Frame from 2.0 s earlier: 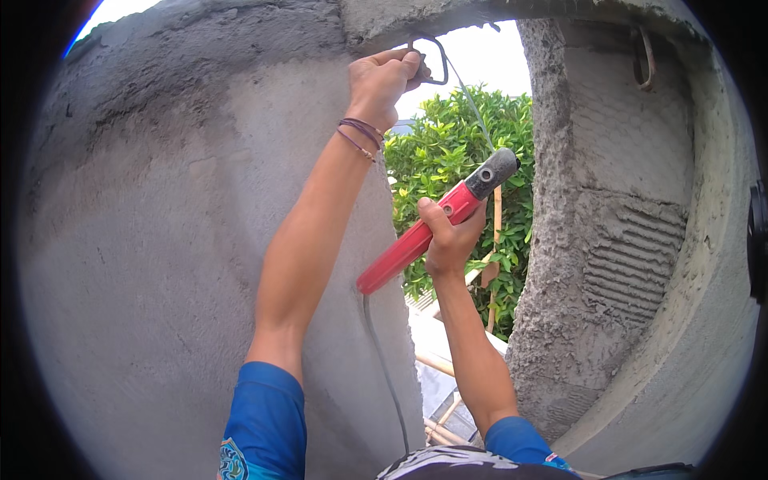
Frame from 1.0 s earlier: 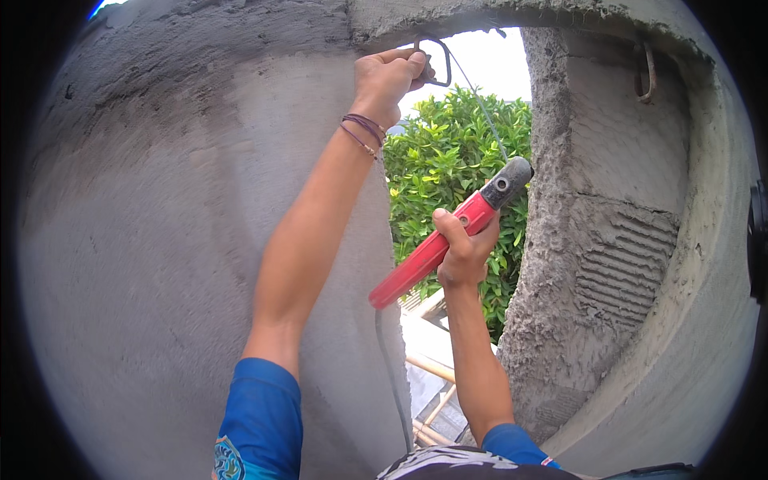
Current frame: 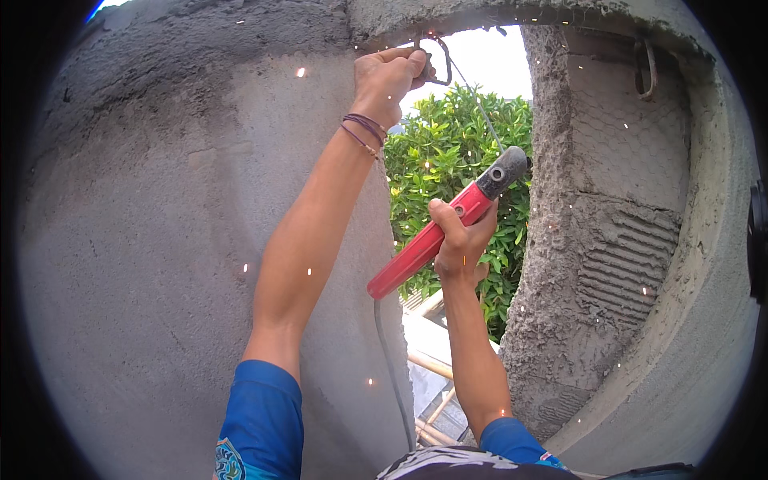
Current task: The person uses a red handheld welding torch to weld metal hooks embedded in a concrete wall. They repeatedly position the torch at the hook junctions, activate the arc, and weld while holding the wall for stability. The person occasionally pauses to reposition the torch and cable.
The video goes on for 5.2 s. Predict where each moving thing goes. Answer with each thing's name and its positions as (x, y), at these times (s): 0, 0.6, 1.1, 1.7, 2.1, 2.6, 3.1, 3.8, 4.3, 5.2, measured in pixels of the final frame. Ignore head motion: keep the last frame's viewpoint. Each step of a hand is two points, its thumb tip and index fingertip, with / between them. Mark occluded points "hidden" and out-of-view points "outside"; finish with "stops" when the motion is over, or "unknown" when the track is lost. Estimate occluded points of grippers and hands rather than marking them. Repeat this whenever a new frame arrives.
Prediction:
red welding torch: (449, 222) (453, 224) (451, 217) (460, 227) (468, 230) (464, 229) (460, 221) stops
right hand: (435, 201)/(464, 190) (441, 203)/(470, 192) (440, 196)/(468, 189) (449, 203)/(477, 194) (464, 205)/(492, 199) (457, 202)/(486, 192) (448, 197)/(477, 184) stops

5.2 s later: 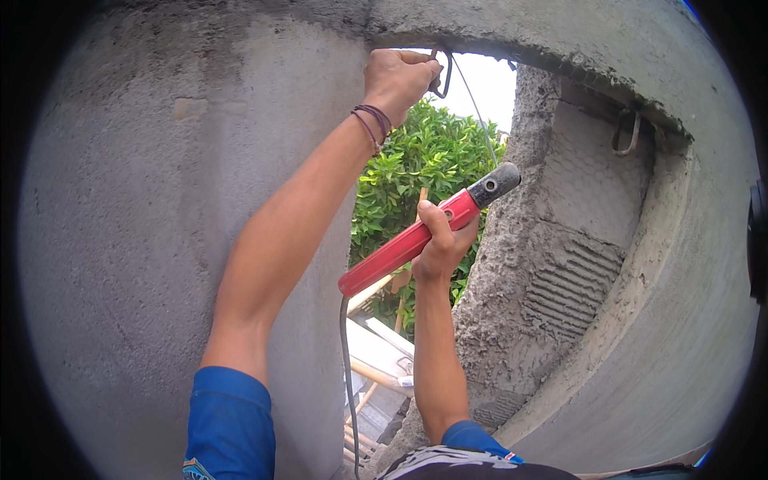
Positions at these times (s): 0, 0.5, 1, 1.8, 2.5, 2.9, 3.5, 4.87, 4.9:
red welding torch: (430, 228) (428, 234) (432, 237) (435, 231) (437, 230) (436, 228) (438, 224) (453, 253) (453, 251)
grey welding cable: (349, 386) (353, 393) (363, 389) (367, 388) (369, 389) (370, 390) (370, 387) (381, 400) (381, 400)
left hand: (439, 68)/(433, 67) (436, 66)/(432, 64) (435, 66)/(433, 65) (435, 66)/(434, 66) (422, 74)/(435, 70) (437, 72)/(438, 65) stops
right hand: (423, 203)/(451, 196) (424, 202)/(441, 195) (421, 215)/(450, 206) (422, 208)/(450, 199) (426, 206)/(453, 197) (425, 205)/(452, 196) (426, 203)/(452, 194) (439, 235)/(471, 223) (439, 231)/(471, 219)

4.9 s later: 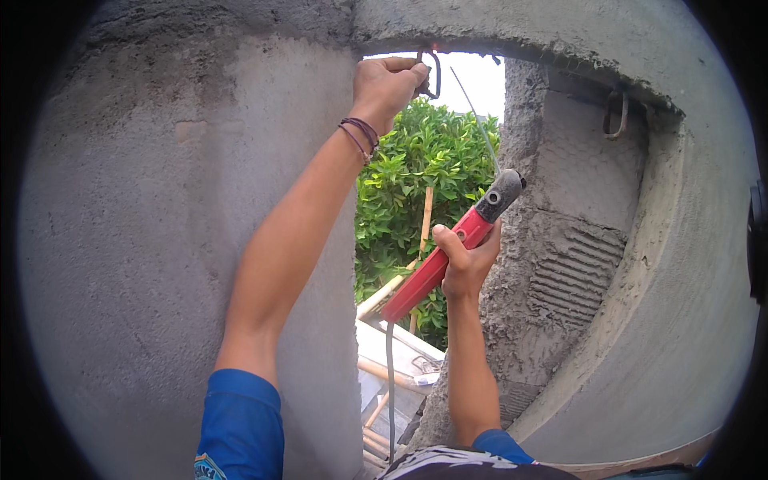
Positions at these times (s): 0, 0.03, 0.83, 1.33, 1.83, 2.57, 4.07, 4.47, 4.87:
red welding torch: (454, 246) (453, 244) (460, 247) (501, 332) (527, 421) (477, 421) hidden outside (509, 409)
grey welding cable: (391, 394) (391, 394) (395, 394) (433, 436) hidden hidden (477, 465) outside outside
left hand: (424, 67)/(423, 68) (424, 67)/(423, 69) (419, 63)/(414, 67) (378, 38)/(369, 53) (329, 398)/(324, 398) (275, 416)/(270, 409) (377, 449)/(364, 465) (334, 418)/(327, 426) (207, 426)/(209, 392)
right hand: (438, 229)/(470, 215) (437, 225)/(469, 211) (444, 228)/(476, 216) (485, 324)/(510, 300) (501, 434)/(523, 411) (459, 440)/(478, 412) unknown

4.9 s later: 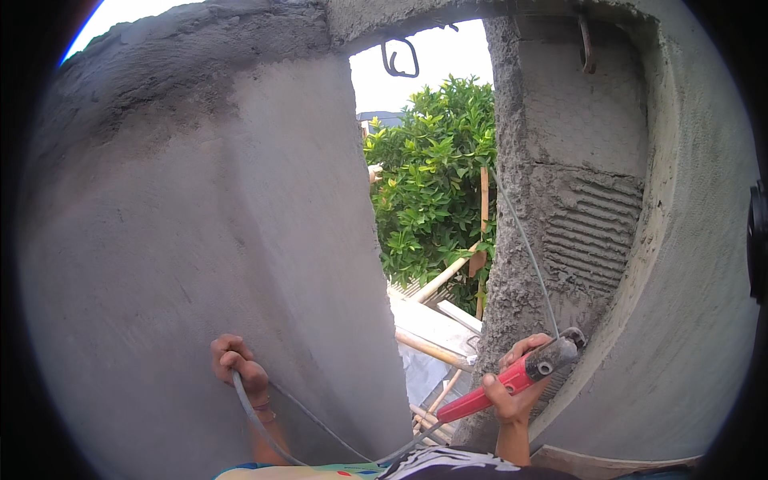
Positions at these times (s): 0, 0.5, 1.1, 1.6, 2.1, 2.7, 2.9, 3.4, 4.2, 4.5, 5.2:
red welding torch: (512, 379) (453, 203) (452, 180) stops
grey welding cable: (324, 467) (328, 421) (328, 408) (324, 409) (324, 407) (323, 408) (321, 407) (322, 413) (327, 409) (327, 404) (323, 402)
left hand: (227, 362)/(239, 343) (211, 348)/(202, 321) (208, 353)/(204, 326) (207, 356)/(204, 328) (207, 355)/(203, 330) (207, 358)/(204, 331) stops
right hand: (485, 377)/(527, 342) (433, 187)/(474, 161) (432, 167)/(473, 137) (429, 164)/(468, 133) (428, 162)/(468, 132) (429, 161)/(470, 131) (427, 161)/(468, 132) (426, 163)/(462, 136) (429, 167)/(459, 145) (431, 167)/(464, 144) (430, 165)/(464, 137)

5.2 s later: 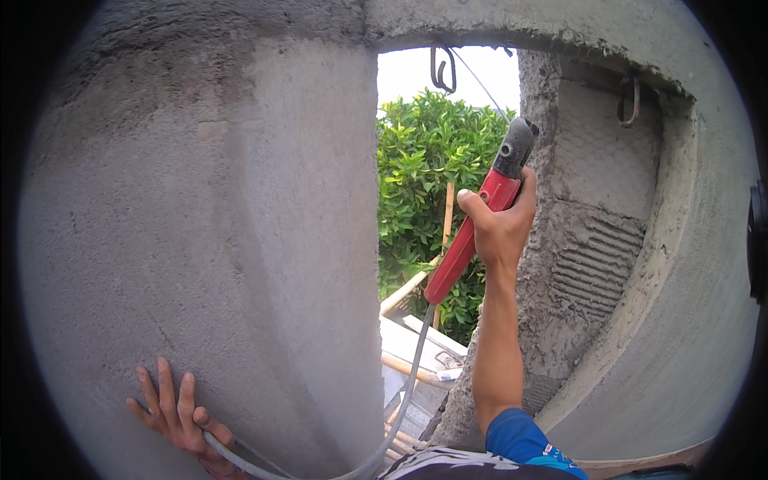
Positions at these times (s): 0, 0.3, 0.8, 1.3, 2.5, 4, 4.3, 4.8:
red welding torch: (484, 210) (482, 208) (471, 199) (469, 193) (493, 396) (507, 281) (505, 227) (487, 200)
grey welding cable: (374, 460) (372, 458) (359, 453) (431, 387) (458, 467) outside (384, 471) (383, 460)
left hand: (196, 416)/(183, 375) (195, 416)/(182, 377) (197, 419)/(182, 379) (274, 410)/(273, 365) (491, 409)/(499, 420) (189, 443)/(179, 394) (186, 437)/(158, 400) (183, 440)/(159, 405)
right hand: (467, 191)/(500, 166) (466, 189)/(499, 164) (455, 186)/(491, 163) (459, 197)/(501, 177) (487, 373)/(516, 348) (486, 291)/(532, 251) (487, 229)/(534, 197) (467, 200)/(510, 168)

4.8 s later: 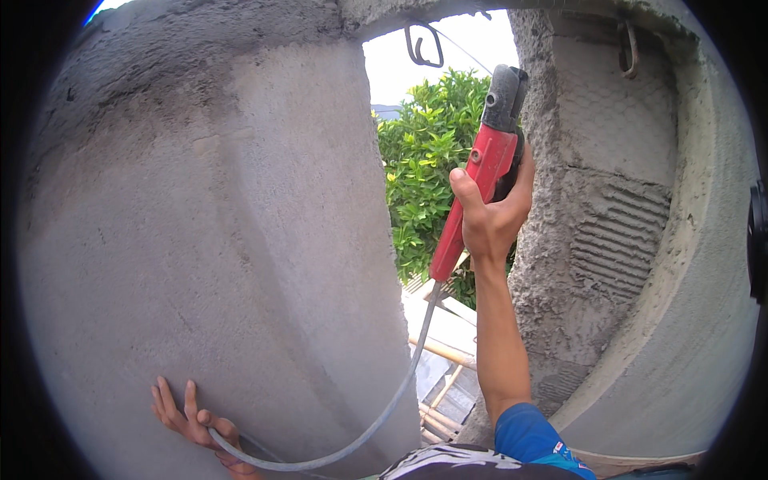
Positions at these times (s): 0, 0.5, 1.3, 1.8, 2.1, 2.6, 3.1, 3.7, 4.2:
red welding torch: (482, 172) (480, 169) (480, 171) (480, 172) (478, 172) (476, 174) (493, 195) (621, 286) (587, 265)
grey welding cable: (364, 439) (364, 435) (364, 434) (364, 436) (360, 435) (356, 436) (396, 383) (436, 381) (424, 388)
left hand: (199, 414)/(184, 385) (200, 413)/(181, 386) (200, 413)/(181, 385) (201, 412)/(182, 385) (200, 412)/(181, 385) (201, 413)/(181, 386) (199, 411)/(179, 379) (257, 409)/(241, 372) (265, 407)/(252, 373)
right hand: (458, 174)/(507, 135) (456, 172)/(505, 134) (456, 172)/(503, 135) (457, 171)/(501, 135) (455, 170)/(501, 135) (458, 168)/(503, 136) (467, 197)/(521, 165) (609, 273)/(663, 256) (564, 256)/(627, 232)

